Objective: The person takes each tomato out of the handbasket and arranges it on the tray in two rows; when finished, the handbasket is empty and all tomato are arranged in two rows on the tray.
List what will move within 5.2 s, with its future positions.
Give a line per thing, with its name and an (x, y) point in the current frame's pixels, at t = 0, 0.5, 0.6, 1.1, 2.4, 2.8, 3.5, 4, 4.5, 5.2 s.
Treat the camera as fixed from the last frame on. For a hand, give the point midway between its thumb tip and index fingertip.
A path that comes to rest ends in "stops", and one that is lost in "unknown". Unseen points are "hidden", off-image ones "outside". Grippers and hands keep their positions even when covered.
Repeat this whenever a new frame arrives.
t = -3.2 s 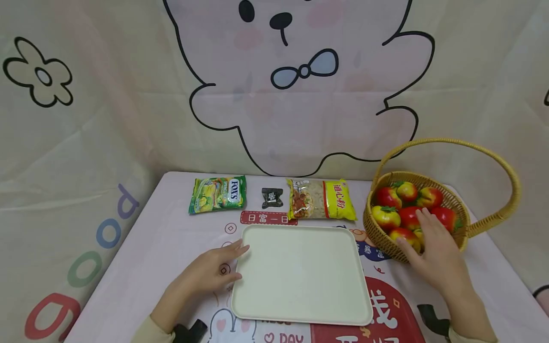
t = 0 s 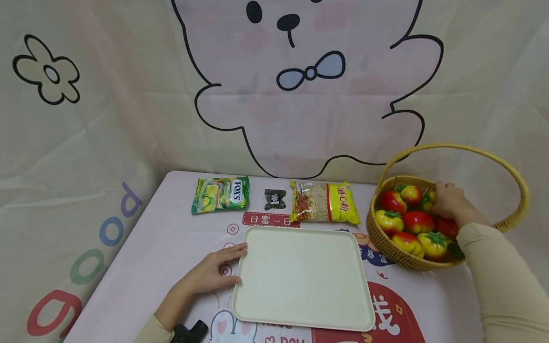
yellow-red tomato: (433, 199) (436, 192) (435, 191) (416, 193) (309, 222) (287, 226) (266, 232) stops
right hand: (440, 199) (444, 192) (441, 191) (419, 192) (311, 220) (288, 224) (267, 230) (268, 232) (269, 232) (286, 221)

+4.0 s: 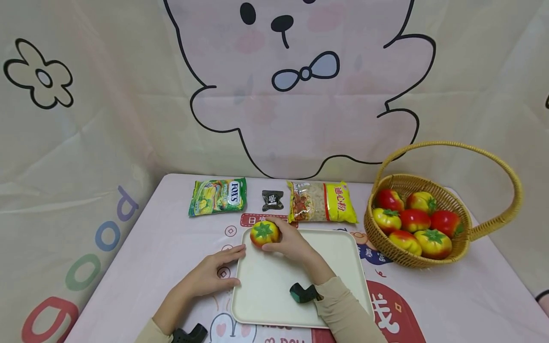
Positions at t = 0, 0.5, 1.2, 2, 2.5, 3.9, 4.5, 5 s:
right hand: (266, 233) (267, 233) (283, 222) (350, 192) (399, 182) (435, 195) (429, 200) (427, 200)

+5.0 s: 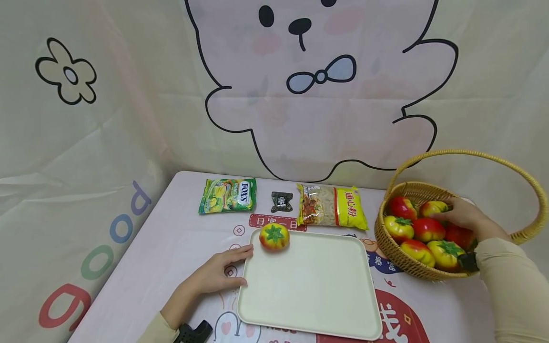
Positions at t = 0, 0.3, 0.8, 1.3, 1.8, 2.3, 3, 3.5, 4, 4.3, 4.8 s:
yellow-red tomato: (434, 210) (435, 209) (438, 203) (435, 196) (425, 193) (409, 200) (371, 208) (339, 215) (312, 226) (306, 233) (303, 237)
right hand: (442, 209) (444, 207) (444, 201) (435, 193) (425, 191) (412, 198) (374, 207) (342, 212) (315, 223) (308, 230) (305, 234)

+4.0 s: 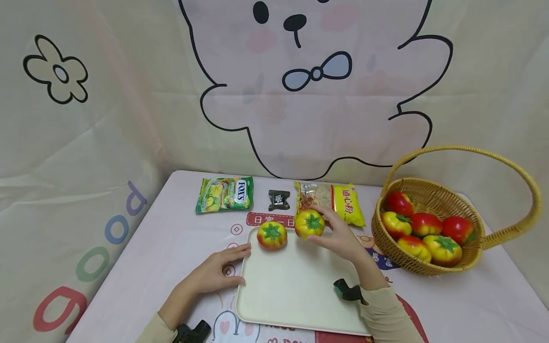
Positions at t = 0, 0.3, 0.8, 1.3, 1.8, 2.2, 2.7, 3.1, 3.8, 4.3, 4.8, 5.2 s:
yellow-red tomato: (310, 224) (304, 231) (301, 235) stops
right hand: (312, 221) (306, 228) (303, 232) (303, 233) (310, 227) (326, 218) (356, 207) (400, 191) (423, 183) (415, 192) (408, 198) (406, 202)

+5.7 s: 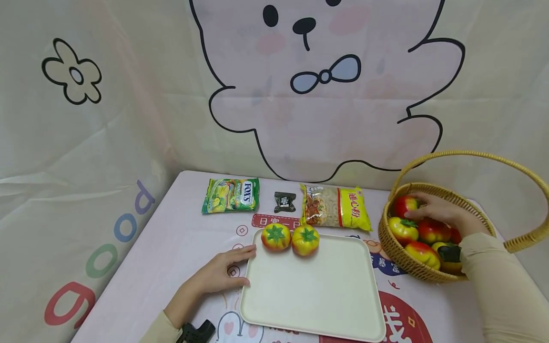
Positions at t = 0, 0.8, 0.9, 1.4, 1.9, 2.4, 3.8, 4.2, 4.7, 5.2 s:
yellow-red tomato: (407, 207) (410, 201) (411, 201) (410, 202) (389, 209) (354, 224) (332, 240) stops
right hand: (413, 206) (412, 201) (413, 200) (413, 201) (392, 208) (357, 223) (331, 239) (330, 240) (335, 240) (344, 235)

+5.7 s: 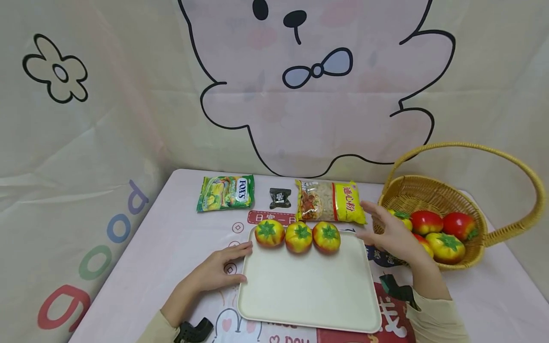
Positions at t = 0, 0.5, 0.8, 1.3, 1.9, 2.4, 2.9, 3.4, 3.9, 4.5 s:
yellow-red tomato: (400, 220) (400, 220) (400, 220) (400, 220) (396, 222) (396, 220) (396, 217) (397, 211) (399, 207) (393, 211)
right hand: (364, 218) (410, 197) (414, 193) (404, 202) (397, 214) (396, 220) (394, 218) (396, 211) (400, 207) (395, 209)

